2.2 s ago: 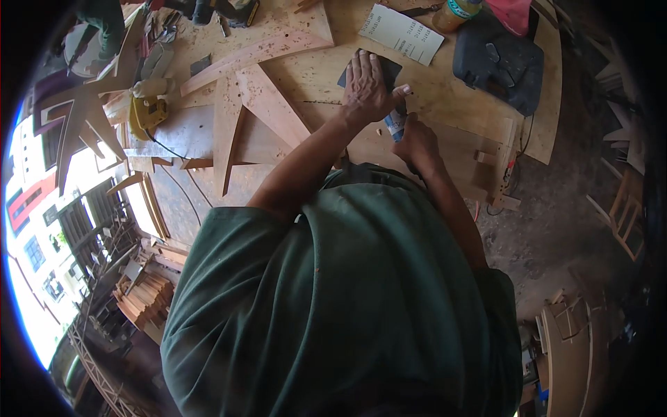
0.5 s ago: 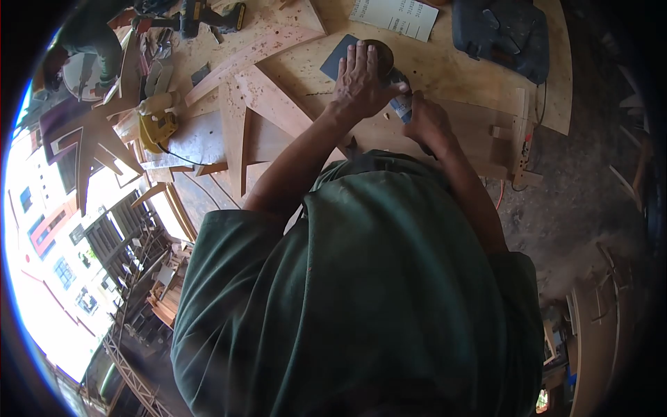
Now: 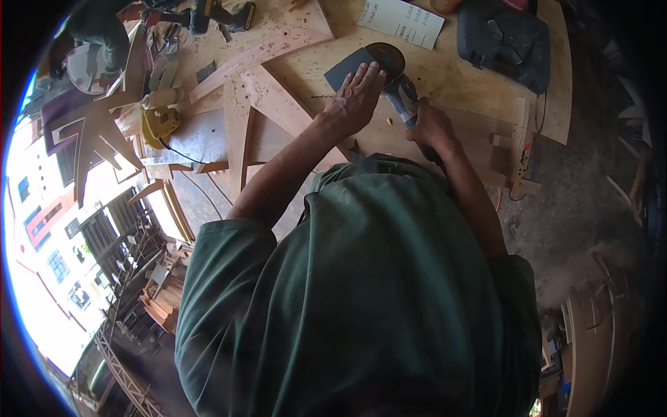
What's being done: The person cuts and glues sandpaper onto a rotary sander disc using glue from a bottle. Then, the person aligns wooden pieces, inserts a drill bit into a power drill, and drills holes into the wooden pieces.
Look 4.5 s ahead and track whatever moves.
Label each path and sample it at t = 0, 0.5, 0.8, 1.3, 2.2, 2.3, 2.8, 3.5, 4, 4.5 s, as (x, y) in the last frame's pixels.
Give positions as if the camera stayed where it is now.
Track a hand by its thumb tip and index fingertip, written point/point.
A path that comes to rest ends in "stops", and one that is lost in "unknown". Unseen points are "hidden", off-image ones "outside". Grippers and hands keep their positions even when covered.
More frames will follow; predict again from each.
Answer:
square sandpaper sheet with yellow printed back: (350, 71) (347, 73) (342, 81) (341, 60) (353, 62) (352, 68) (348, 87) (376, 100) (329, 105) (332, 82)
blue rotary disc sander: (403, 101) (405, 101) (403, 103) (406, 107) (404, 116) (404, 116) (404, 116) (411, 112) stops
left hand: (373, 95)/(381, 72) (351, 91)/(370, 68) (307, 71)/(326, 61) (295, 64)/(314, 42) (291, 70)/(329, 50) (274, 71)/(335, 52) (292, 70)/(359, 67) (381, 131)/(380, 89) (318, 112)/(330, 100) (269, 72)/(328, 58)
right hand: (412, 132)/(422, 109) (411, 134)/(422, 111) (411, 136)/(422, 113) (411, 140)/(425, 109) (404, 74)/(392, 75) (404, 75)/(393, 77) (409, 76)/(401, 78) (412, 140)/(423, 107) (411, 142)/(425, 106) (388, 68)/(380, 66)

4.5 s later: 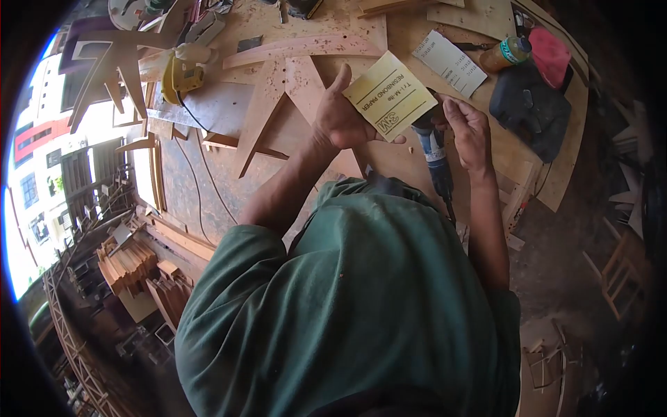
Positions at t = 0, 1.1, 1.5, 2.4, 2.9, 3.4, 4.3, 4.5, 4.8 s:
square sandpaper sheet with yellow printed back: (390, 96) (553, 152) (587, 182) (565, 166) stops
blue rotary disc sander: (432, 148) (432, 148) (432, 148) (435, 149) (440, 146) (521, 199) (545, 220) (543, 209) (561, 190)
left hand: (340, 63)/(396, 75) (423, 156)/(420, 163) (430, 163)/(424, 165) (450, 152)/(439, 153) (447, 173)/(453, 165) (508, 175)/(501, 165) (507, 115)/(507, 121) (502, 109)/(501, 112) (494, 110)/(493, 113)
right hand: (446, 103)/(435, 99) (551, 191)/(546, 180) (575, 202)/(572, 194) (504, 182)/(510, 177) (435, 189)/(448, 171) (491, 226)/(509, 213) (509, 239)/(516, 235) (509, 225)/(516, 221) (534, 212)/(538, 209)

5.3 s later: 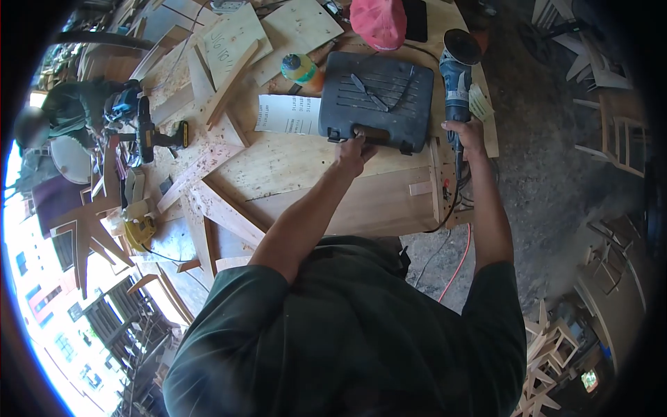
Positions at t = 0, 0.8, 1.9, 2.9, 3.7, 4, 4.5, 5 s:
blue rotary disc sander: (457, 85) (445, 83) (435, 85) stops
left hand: (362, 132)/(364, 134) (363, 133)/(366, 136) (288, 239)/(290, 246) (237, 276)/(238, 277) (243, 296)/(241, 297) (233, 288)/(232, 292) (213, 272)/(211, 273) (209, 260)/(191, 249)
right hand: (445, 125)/(452, 120) (437, 117)/(443, 114) (322, 305)/(296, 269) (180, 397)/(173, 391) (256, 250)/(246, 230) (259, 251)/(246, 223) (258, 249)/(245, 222) (225, 241)/(217, 213)

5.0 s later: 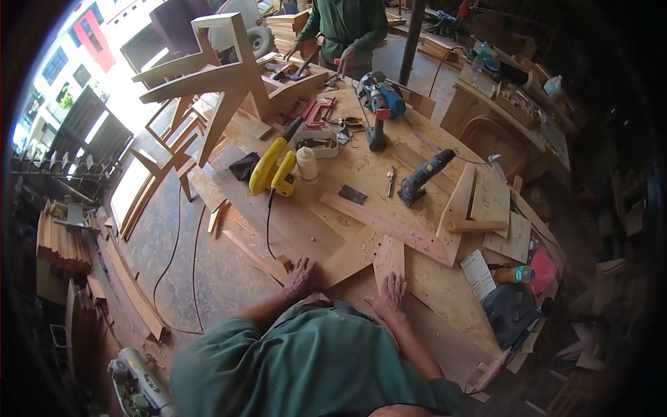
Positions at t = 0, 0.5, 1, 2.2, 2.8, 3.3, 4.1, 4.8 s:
left hand: (320, 289)/(316, 262) (319, 284)/(318, 265) (322, 288)/(320, 265) (323, 285)/(317, 274) (323, 274)/(318, 269) (324, 273)/(318, 266) (321, 263)/(320, 254) (402, 208)/(395, 185)
right hand: (367, 300)/(388, 276) (368, 267)/(389, 244) (369, 250)/(391, 229) (378, 294)/(387, 277) unknown

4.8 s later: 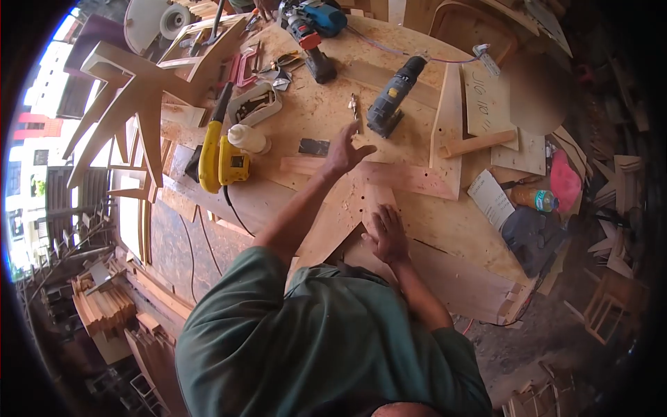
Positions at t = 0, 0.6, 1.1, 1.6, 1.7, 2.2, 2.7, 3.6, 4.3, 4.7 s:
grey and yellow cordless drill: (394, 94) (395, 92) (358, 173) (367, 247) (366, 253) (364, 259) (359, 267) (351, 282) (334, 256) (309, 249)
drill bit with wooden stop block: hidden (429, 61) (422, 141) (424, 213) (423, 217) (422, 223) (410, 230) (413, 227) (385, 209) (348, 202)
left hand: (374, 150)/(358, 123) (407, 112)/(399, 98) (369, 197)/(366, 178) (374, 270)/(370, 234) (377, 273)/(373, 232) (372, 275)/(372, 236) (364, 281)/(365, 239) (358, 284)/(360, 248) (337, 276)/(330, 236) (315, 270)/(302, 231)
right hand: (366, 236)/(376, 214) (366, 236)/(375, 215) (366, 235)/(376, 215) (409, 201)/(404, 204) (407, 207)/(405, 209) (411, 216)/(402, 221) (402, 221)/(395, 226) (395, 236)/(386, 228) (398, 202)/(382, 195) (361, 197)/(349, 193)

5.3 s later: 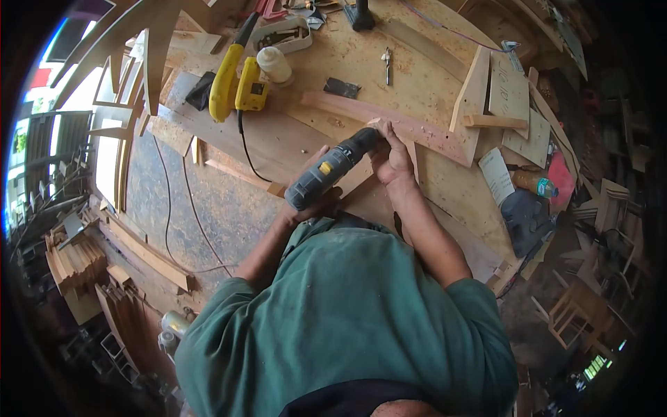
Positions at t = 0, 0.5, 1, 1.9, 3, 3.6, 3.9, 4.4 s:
grey and yellow cordless drill: (327, 170) (321, 166) (319, 158) (306, 163) (301, 146) (287, 140) (284, 147) (266, 176)
drill bit with wooden stop block: (378, 126) (377, 115) (376, 108) (358, 113) (373, 93) (345, 79) (373, 66) (347, 58)
left hand: (337, 195)/(325, 153) (336, 187)/(319, 141) (335, 183)/(320, 141) (324, 184)/(302, 144) (298, 170)/(322, 148) (265, 166)/(307, 138) (269, 168)/(302, 145) (262, 191)/(280, 177)
right hand: (389, 124)/(379, 121) (354, 117)/(342, 120) (377, 107)/(353, 110) (357, 97)/(354, 103) (327, 106)/(328, 104) (352, 92)/(336, 67) (375, 66)/(364, 66) (355, 64)/(373, 62)

